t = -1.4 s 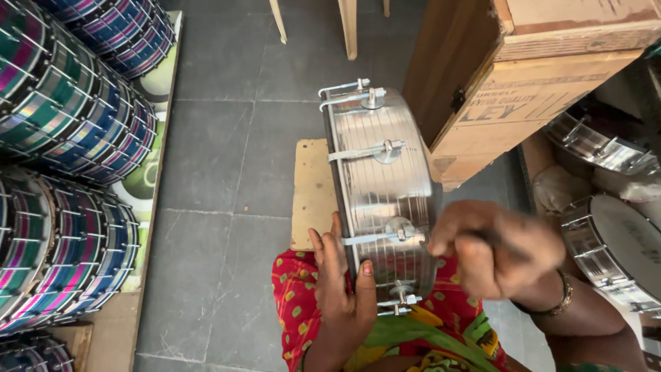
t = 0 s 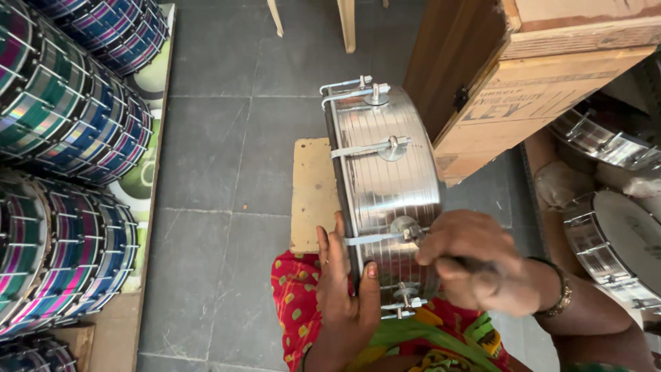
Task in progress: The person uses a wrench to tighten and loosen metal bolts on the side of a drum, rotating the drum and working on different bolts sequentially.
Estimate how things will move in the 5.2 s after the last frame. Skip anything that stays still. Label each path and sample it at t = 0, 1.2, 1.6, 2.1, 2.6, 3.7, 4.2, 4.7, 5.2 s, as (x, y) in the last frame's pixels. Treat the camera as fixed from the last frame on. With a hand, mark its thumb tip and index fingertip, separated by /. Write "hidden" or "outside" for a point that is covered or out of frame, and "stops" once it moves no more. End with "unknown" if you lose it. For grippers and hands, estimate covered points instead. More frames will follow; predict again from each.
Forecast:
silver steel drum with hook bolts: (384, 196) (382, 194) (388, 198) (391, 217) (383, 243) (388, 236) stops
open-ended steel wrench: (458, 261) (457, 253) (442, 187) (448, 224) (443, 292) (443, 230) (450, 290) (484, 259) (436, 217)
left hand: (370, 267)/(330, 227) (368, 264)/(323, 227) (369, 266)/(346, 229) (370, 292)/(326, 250) (363, 289)/(319, 241) (366, 294)/(338, 256) (366, 298)/(342, 266) (371, 305)/(344, 287) (368, 303)/(340, 281)
right hand: (442, 263)/(433, 260) (484, 273)/(420, 259) (428, 182)/(430, 130) (432, 223)/(431, 168) (431, 300)/(436, 259) (427, 225)/(429, 175) (447, 278)/(454, 231) (462, 252)/(486, 209) (428, 211)/(425, 158)

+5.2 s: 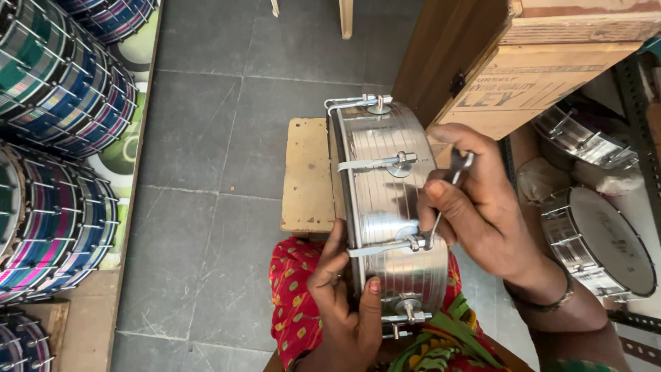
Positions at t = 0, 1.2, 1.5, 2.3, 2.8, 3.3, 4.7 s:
open-ended steel wrench: (447, 194) (463, 257) (433, 195) (439, 196) (456, 249) (512, 242) (449, 206)
left hand: (370, 280)/(344, 256) (371, 279)/(342, 253) (367, 278)/(340, 252) (367, 279)/(339, 245) (368, 277)/(339, 242) (371, 280)/(344, 245) (371, 283)/(344, 250)
right hand: (439, 188)/(440, 135) (471, 270)/(441, 253) (426, 185)/(415, 139) (437, 185)/(433, 139) (485, 262)/(446, 244) (479, 241)/(491, 201) (445, 211)/(442, 157)

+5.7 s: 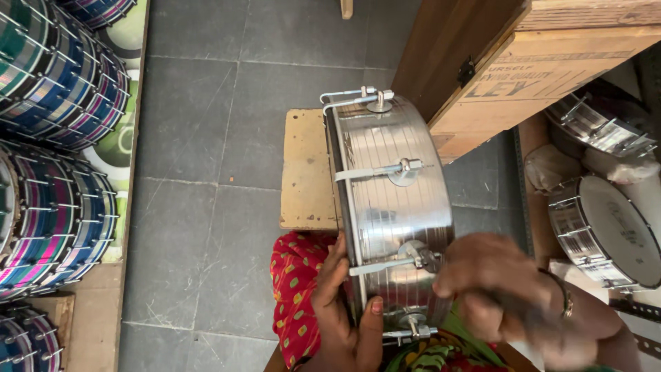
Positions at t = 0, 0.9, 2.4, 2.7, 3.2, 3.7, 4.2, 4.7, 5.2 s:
silver steel drum with hook bolts: (390, 215) (411, 237) (391, 208) (380, 201) (375, 198) (368, 193) (353, 186) (354, 182) (358, 191)
open-ended steel wrench: (485, 292) (573, 180) (459, 154) (443, 147) (464, 157) (508, 261) (465, 305) (436, 314) (491, 316)
left hand: (371, 292)/(343, 261) (397, 313)/(369, 274) (342, 216)/(366, 190) (313, 238)/(323, 174) (367, 261)/(315, 193) (356, 249)/(334, 209) (347, 248)/(321, 206) (341, 248)/(321, 203) (347, 247)/(310, 197)
right hand: (478, 299)/(456, 284) (617, 146)/(630, 92) (460, 157)/(449, 152) (447, 150)/(435, 145) (469, 149)/(454, 145) (525, 248)/(527, 216) (490, 323)/(484, 292) (453, 345)/(460, 344) (495, 306)/(516, 294)

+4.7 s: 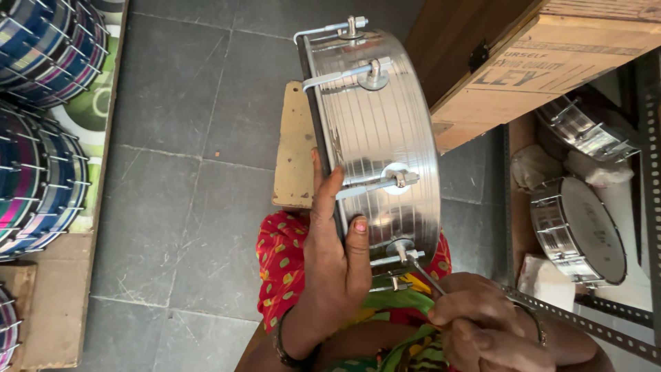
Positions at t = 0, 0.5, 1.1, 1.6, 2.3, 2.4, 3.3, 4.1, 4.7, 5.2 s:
silver steel drum with hook bolts: (374, 151) (376, 162) (382, 165) (380, 176) (393, 180) (394, 180) (400, 181) (417, 186) (411, 182) (407, 185)
open-ended steel wrench: (446, 298) (511, 299) (485, 232) (466, 177) (499, 179) (524, 232) (483, 276) (518, 286) (510, 286) (551, 210)
left hand: (355, 221)/(335, 172) (360, 220)/(322, 165) (367, 232)/(333, 200) (355, 259)/(325, 223) (363, 266)/(337, 239) (366, 264)/(342, 240) (375, 268)/(349, 242) (392, 276)/(365, 229) (386, 273)/(357, 223) (387, 276)/(357, 226)
right hand: (461, 329)/(472, 327) (514, 289)/(541, 276) (486, 246)/(514, 226) (490, 151)/(491, 116) (524, 153)/(532, 111) (561, 219)/(575, 174) (520, 235)/(534, 261) (524, 288)/(536, 266) (523, 309)/(470, 280) (566, 202)/(568, 154)

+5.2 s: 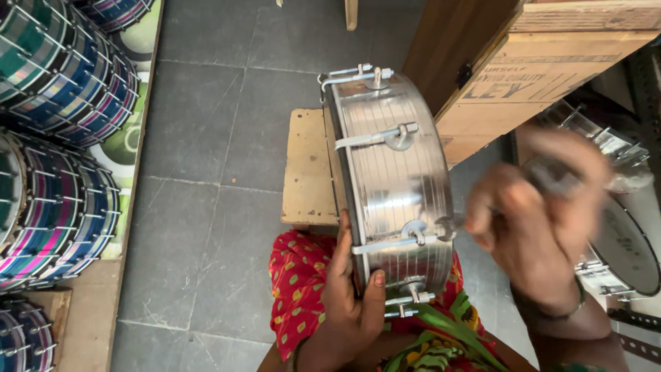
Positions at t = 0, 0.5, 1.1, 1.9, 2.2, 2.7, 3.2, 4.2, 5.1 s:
silver steel drum with hook bolts: (389, 188) (390, 191) (391, 187) (414, 190) (406, 188) (399, 192) (399, 191) (398, 188) (401, 184)
open-ended steel wrench: (504, 200) (481, 226) (475, 264) (551, 294) (498, 293) (495, 197) (490, 288) (495, 287) (510, 238)
left hand: (375, 274)/(345, 227) (377, 275)/(349, 232) (375, 270)/(347, 225) (401, 285)/(382, 239) (392, 279)/(368, 230) (389, 281)/(364, 231) (383, 279)/(357, 239) (380, 274)/(355, 230) (384, 272)/(360, 228)
right hand: (514, 192)/(514, 150) (480, 235)/(478, 213) (484, 271)/(499, 253) (571, 319)/(552, 314) (511, 321)/(479, 293) (493, 184)/(498, 145) (531, 326)/(482, 293) (528, 321)/(460, 285) (522, 232)/(540, 218)

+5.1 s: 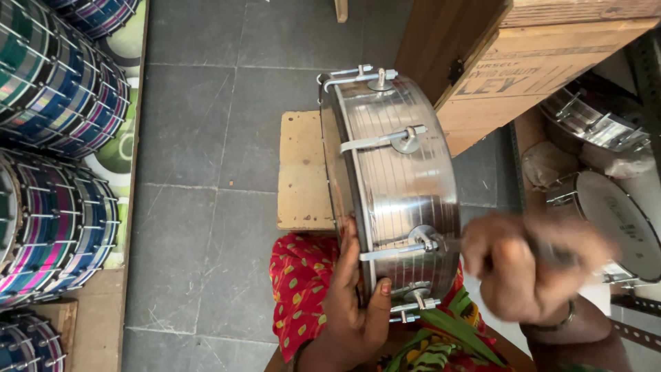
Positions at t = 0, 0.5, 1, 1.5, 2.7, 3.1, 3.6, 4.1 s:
silver steel drum with hook bolts: (391, 191) (388, 192) (390, 193) (385, 191) (396, 243) (393, 251) (396, 242) (395, 240)
open-ended steel wrench: (501, 248) (536, 288) (479, 193) (486, 281) (473, 230) (567, 344) (487, 286) (531, 219)
left hand: (379, 282)/(352, 239) (375, 279)/(345, 237) (383, 279)/(355, 237) (372, 276)/(342, 233) (377, 273)/(315, 204) (359, 290)/(314, 236) (373, 297)/(329, 240) (373, 300)/(332, 243)
right hand: (513, 242)/(531, 228) (539, 287)/(486, 281) (478, 183)/(483, 146) (521, 304)/(451, 287) (461, 235)/(458, 204) (576, 348)/(604, 325) (485, 300)/(511, 299) (530, 186)/(543, 140)

